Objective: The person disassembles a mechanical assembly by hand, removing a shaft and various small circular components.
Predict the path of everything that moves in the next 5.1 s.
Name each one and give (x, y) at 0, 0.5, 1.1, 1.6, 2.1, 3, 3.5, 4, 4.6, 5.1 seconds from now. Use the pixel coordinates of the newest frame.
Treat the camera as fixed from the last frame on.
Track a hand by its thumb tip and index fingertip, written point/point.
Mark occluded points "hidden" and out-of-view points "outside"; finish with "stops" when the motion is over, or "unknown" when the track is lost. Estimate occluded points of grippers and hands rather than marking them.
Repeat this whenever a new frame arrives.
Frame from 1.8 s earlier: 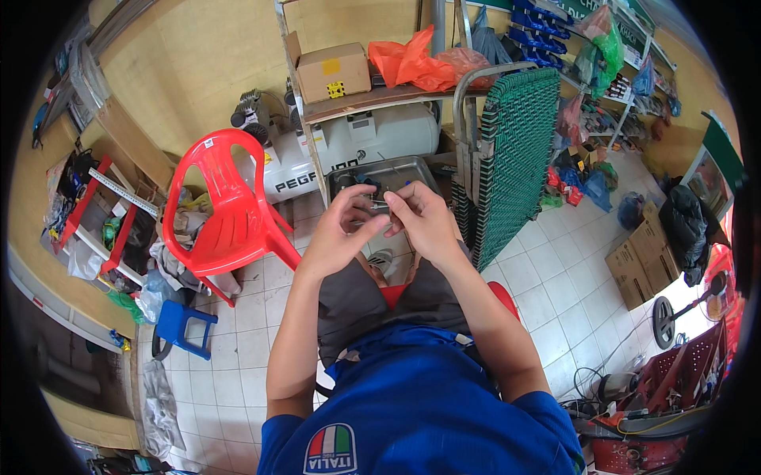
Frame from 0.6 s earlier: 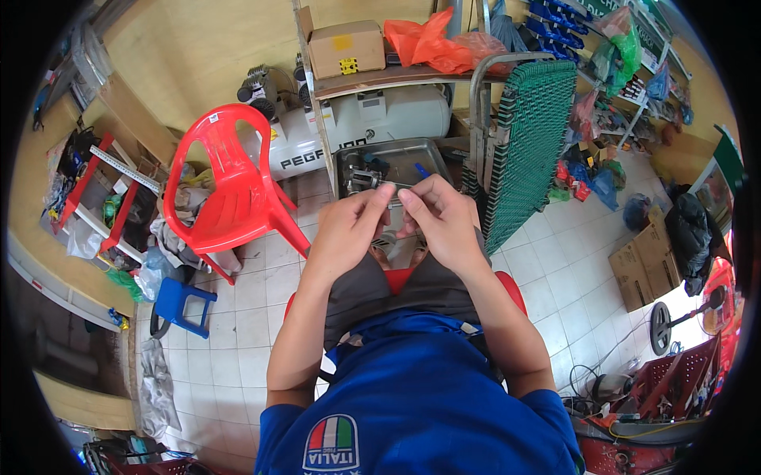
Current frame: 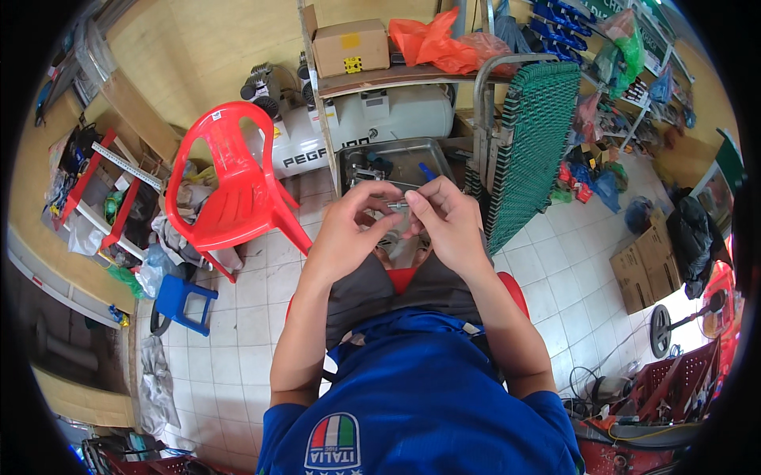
left hand: (398, 205)/(394, 195) (399, 221)/(394, 209) (392, 210)/(389, 211) (391, 206)/(388, 202) (401, 213)/(398, 198) (394, 213)/(397, 199) (405, 211)/(399, 186) (396, 201)/(392, 187) (390, 201)/(387, 195) (403, 216)/(400, 200)

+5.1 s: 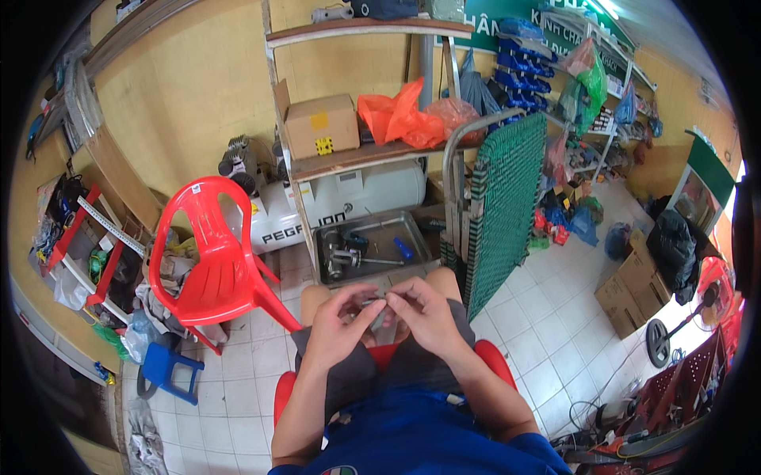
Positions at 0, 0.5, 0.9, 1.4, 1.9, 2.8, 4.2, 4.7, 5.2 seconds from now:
small metal shaft assembly: (375, 300) (380, 279) (378, 288) (377, 295) (375, 306) (373, 306) (373, 314) stops
left hand: (379, 308)/(375, 291) (377, 284)/(376, 277) (375, 303)/(371, 286) (374, 305)/(371, 290) (374, 317)/(372, 303) stops
right hand: (392, 299)/(388, 296) (387, 278)/(384, 278) (393, 297)/(389, 293) (391, 305)/(388, 300) (388, 307)/(383, 304) (392, 304)/(389, 301) stops

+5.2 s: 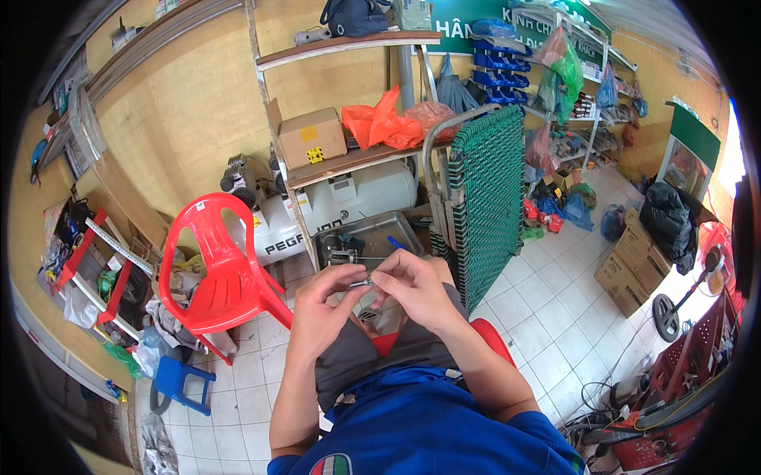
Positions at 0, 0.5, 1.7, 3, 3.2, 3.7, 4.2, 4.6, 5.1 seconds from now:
small metal shaft assembly: (360, 284) (364, 280) (361, 283) (362, 279) (361, 282) (363, 282) (362, 250) hidden hidden
left hand: (364, 291)/(359, 266) (363, 290)/(357, 265) (360, 291)/(355, 265) (361, 296)/(353, 270) (362, 287)/(352, 260) (364, 287)/(354, 264) (354, 254)/(356, 246) (382, 212)/(380, 208) (378, 223)/(377, 221)

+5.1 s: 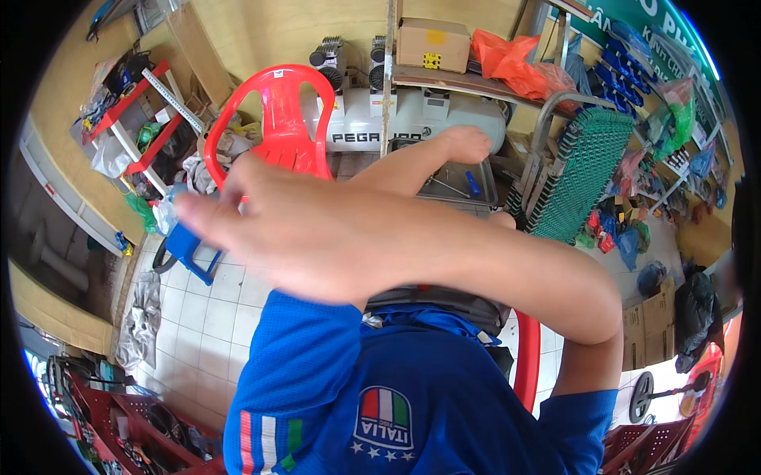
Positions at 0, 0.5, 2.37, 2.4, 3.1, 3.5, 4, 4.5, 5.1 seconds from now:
left hand: (475, 154)/(474, 152) (458, 144)/(456, 143) (435, 130)/(431, 130) (432, 130)/(428, 130) (443, 134)/(440, 135) (435, 130)/(431, 131) (433, 131)/(429, 134) (436, 133)/(432, 134) (454, 112)/(453, 112)
right hand: (185, 210)/(258, 219) (195, 259)/(247, 216) (166, 314)/(228, 240) (160, 327)/(218, 248) (199, 255)/(262, 203) (185, 278)/(257, 225) (170, 308)/(233, 240) (160, 286)/(221, 235) (125, 333)/(148, 284)

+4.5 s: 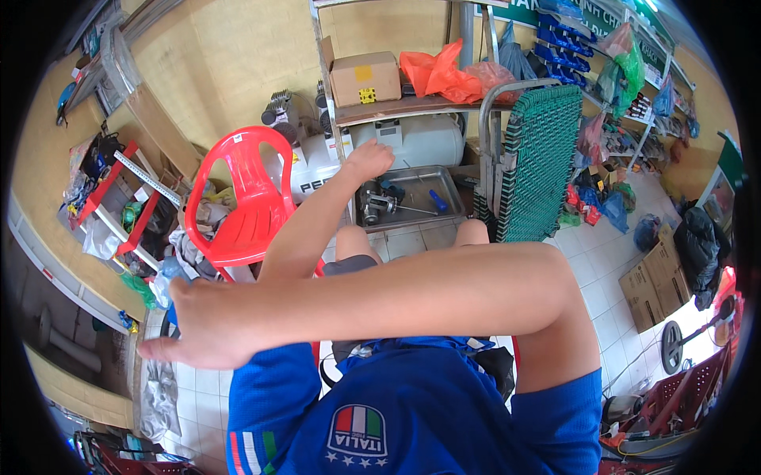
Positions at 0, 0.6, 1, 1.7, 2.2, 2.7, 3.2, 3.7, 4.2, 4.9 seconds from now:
left hand: (383, 161)/(380, 164) (394, 137)/(394, 138) (384, 154)/(384, 152) (403, 155)/(401, 152) (405, 222)/(407, 212) (408, 222)/(407, 208) (410, 232)/(407, 206) (409, 234)/(409, 217) (408, 229)/(409, 212) (401, 235)/(402, 216)
right hand: (157, 350)/(200, 302) (136, 392)/(149, 352) (225, 277)/(225, 248) (300, 174)/(298, 169) (429, 204)/(424, 206) (430, 221)/(425, 207) (430, 228)/(427, 212) stops

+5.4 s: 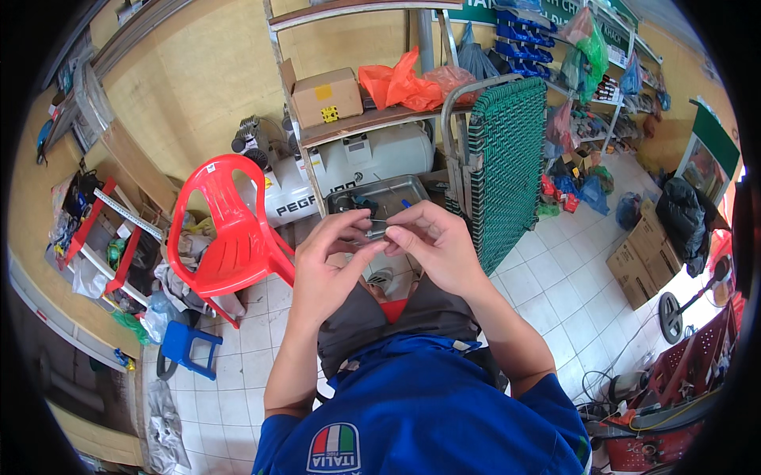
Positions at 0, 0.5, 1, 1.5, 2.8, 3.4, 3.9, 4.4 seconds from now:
left hand: (369, 233)/(368, 222) (373, 236)/(369, 215) (366, 239)/(361, 226) (365, 248)/(361, 220) (369, 237)/(365, 217) (374, 238)/(369, 217) (373, 235)/(372, 215) (366, 235)/(366, 222)

